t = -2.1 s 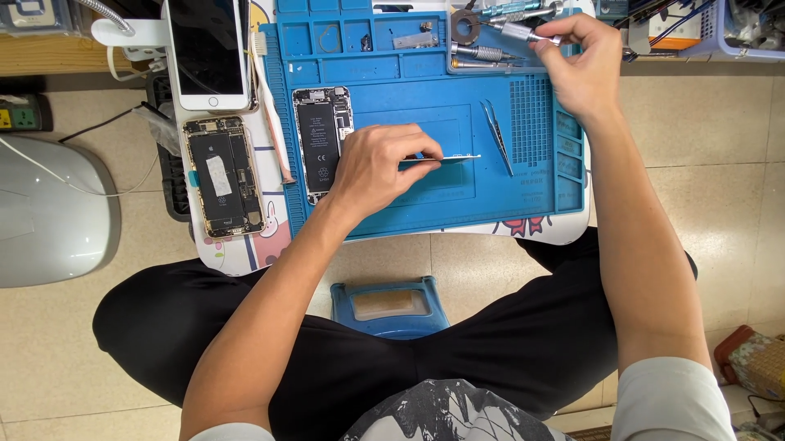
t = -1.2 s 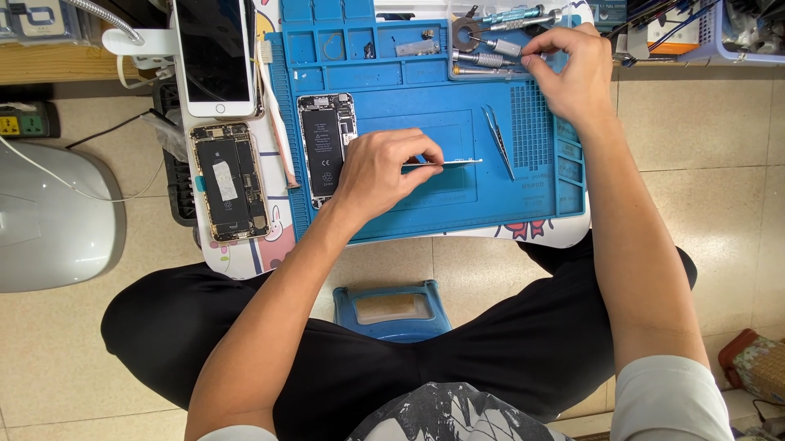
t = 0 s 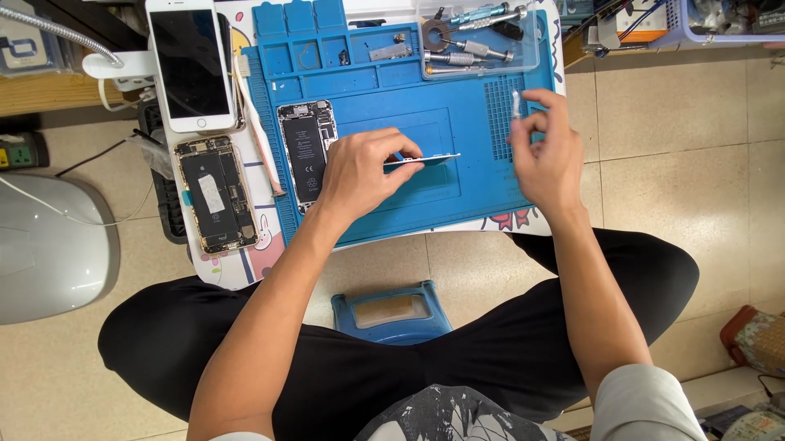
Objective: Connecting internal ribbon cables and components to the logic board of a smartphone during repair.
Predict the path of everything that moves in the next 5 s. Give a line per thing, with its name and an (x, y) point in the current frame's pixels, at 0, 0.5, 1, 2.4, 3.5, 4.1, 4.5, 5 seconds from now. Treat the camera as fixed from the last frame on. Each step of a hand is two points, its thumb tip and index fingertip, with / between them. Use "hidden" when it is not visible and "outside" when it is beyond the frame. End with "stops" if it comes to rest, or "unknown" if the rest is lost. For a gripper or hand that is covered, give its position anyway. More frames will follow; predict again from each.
curved metal tweezers: (516, 113) (604, 106) (586, 115) (581, 114) (575, 112) (580, 114) (518, 154) (500, 154)
phone display assembly with metal backplate: (407, 162) (428, 156) (436, 159) stops
left hand: (416, 163)/(420, 157) (419, 160)/(434, 148) (432, 159)/(444, 151) stops
right hand: (518, 124)/(519, 103) (587, 106)/(587, 97) (562, 109)/(562, 111) (562, 107)/(558, 110) (556, 103)/(554, 107) (555, 104)/(552, 108) (482, 148)/(483, 149) (473, 148)/(473, 149)

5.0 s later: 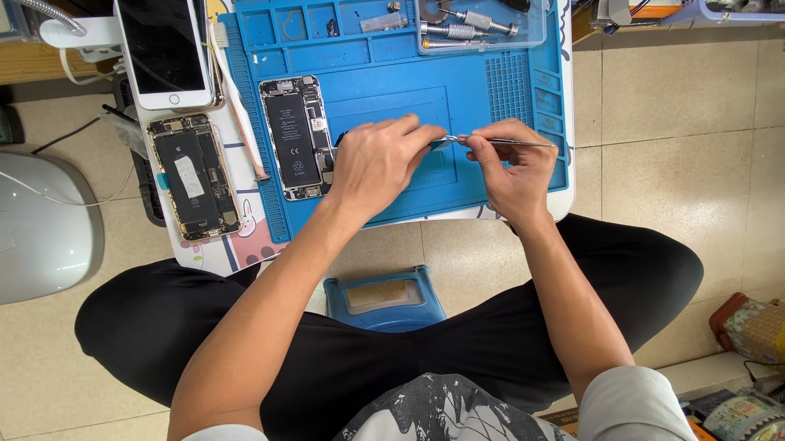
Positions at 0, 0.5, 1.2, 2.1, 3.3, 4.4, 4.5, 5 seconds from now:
curved metal tweezers: (500, 141) (507, 119) (487, 121) (494, 132) (493, 150) (488, 152) (489, 152) (497, 142)
phone display assembly with metal backplate: (433, 142) (438, 147) (437, 147) (434, 147) (418, 146) stops
right hand: (471, 133)/(471, 135) (486, 114)/(485, 118) (465, 114)/(463, 118) (466, 131)/(462, 136) (454, 144)/(461, 146) (452, 146)/(457, 147) (453, 145)/(459, 147) (463, 138)/(467, 138)

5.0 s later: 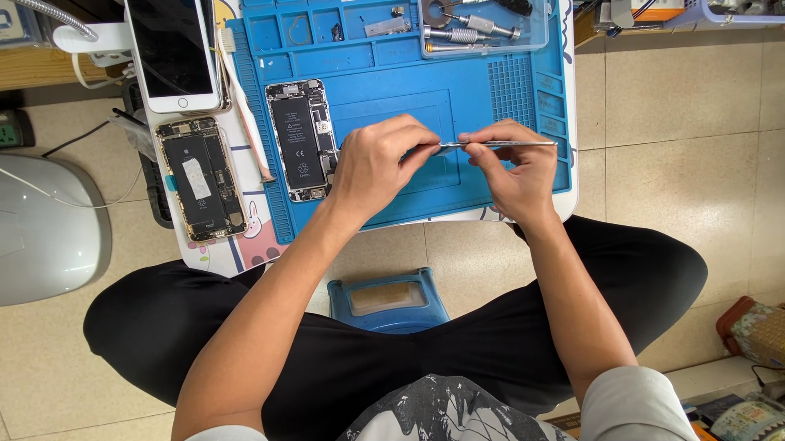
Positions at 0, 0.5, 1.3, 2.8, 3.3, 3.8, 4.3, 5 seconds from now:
silver precision screwdriver: (483, 25) (483, 25) (483, 25) (483, 25) (483, 25) (483, 25) (490, 12) (486, 106)
curved metal tweezers: (499, 143) (505, 135) (498, 138) (488, 140) (472, 142) stops
phone display assembly with metal backplate: (420, 149) (441, 148) stops
right hand: (466, 140)/(470, 140) (478, 139)/(481, 139) (473, 143)/(474, 142) (487, 128)/(475, 125) (489, 139)/(473, 130) (516, 19)/(508, 15) (497, 24)/(502, 7) (474, 116)/(473, 110)

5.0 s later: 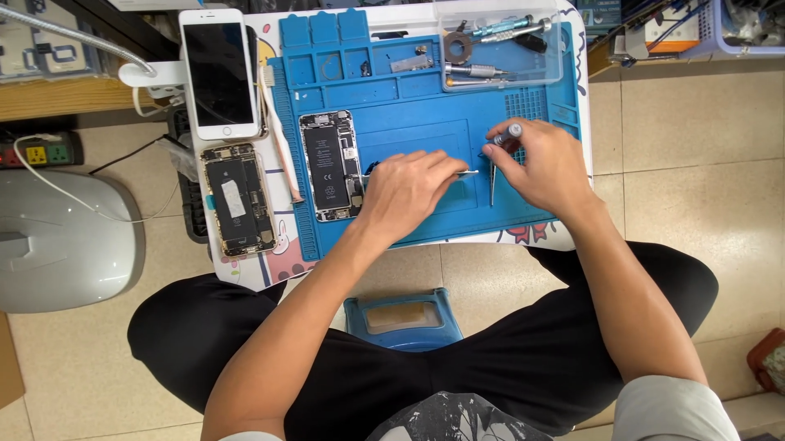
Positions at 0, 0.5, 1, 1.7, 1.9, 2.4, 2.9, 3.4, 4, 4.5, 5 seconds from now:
silver precision screwdriver: (504, 137) (516, 143) (502, 149) (498, 150) (497, 149) (496, 151) (481, 159) stops
right hand: (492, 145)/(491, 138) (495, 147)/(494, 144) (485, 154)/(485, 149) (482, 157)/(482, 150) (477, 156)/(477, 143) (475, 146)/(492, 142) (480, 140)/(475, 140) (481, 136)/(469, 134) (474, 140)/(469, 134) (477, 138)/(469, 125) (475, 135)/(463, 118)

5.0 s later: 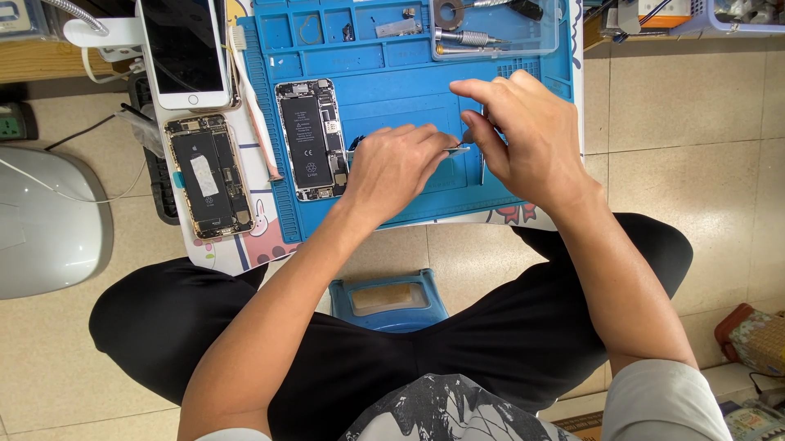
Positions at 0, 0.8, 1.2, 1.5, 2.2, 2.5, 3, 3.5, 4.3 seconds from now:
silver precision screwdriver: (471, 135) (530, 28) (499, 15) (488, 24) stops
phone display assembly with metal backplate: (451, 149) (454, 150) (450, 153) (451, 164) (420, 149) (415, 153) (419, 138) (466, 77) (451, 97)
left hand: (445, 150)/(451, 143) (449, 147)/(457, 145) (433, 152)/(450, 149) (429, 161)/(450, 158) (444, 176)/(443, 184) (424, 184)/(419, 194) (429, 192)/(429, 174) (362, 191)/(346, 151) (363, 169)/(351, 134)
right hand: (469, 107)/(457, 88) (552, 25)/(549, 16) (517, 15)/(513, 8) (506, 28)/(504, 21) (463, 141)/(446, 111) (388, 203)/(377, 148) (394, 154)/(397, 146) (448, 102)/(447, 103) (444, 117)/(443, 113)

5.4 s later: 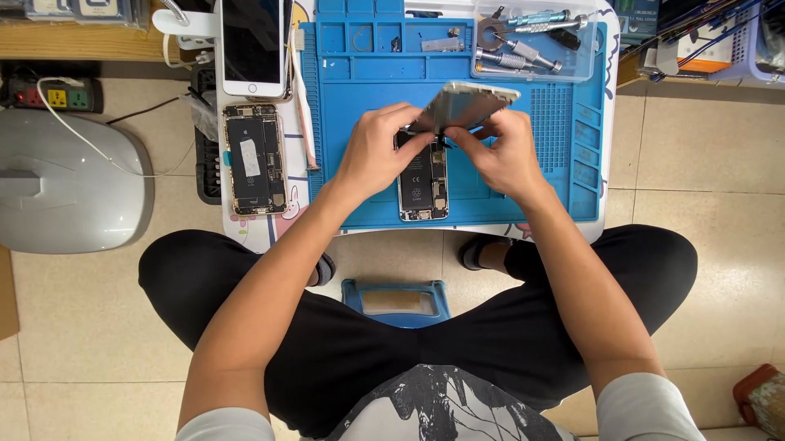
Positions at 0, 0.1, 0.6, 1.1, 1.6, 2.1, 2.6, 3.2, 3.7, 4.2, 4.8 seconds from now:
phone display assembly with metal backplate: (462, 108) (454, 87) (413, 64) (421, 68) (422, 74) (423, 60) (444, 85) (445, 96) (446, 96) stops
left hand: (433, 135)/(439, 125) (431, 132)/(432, 132) (427, 115)/(425, 105) (432, 121)/(430, 111) (434, 123)/(431, 114) (430, 117)/(426, 113) (423, 115)/(426, 119) (418, 113)/(423, 114) (420, 114)/(424, 113) stops
right hand: (454, 130)/(450, 116) (456, 120)/(461, 101) (451, 133)/(446, 124) (452, 126)/(448, 118) (453, 126)/(448, 124) (453, 129)/(448, 130) (447, 127)/(442, 132) (443, 126)/(439, 132) (440, 138)/(440, 135) stops

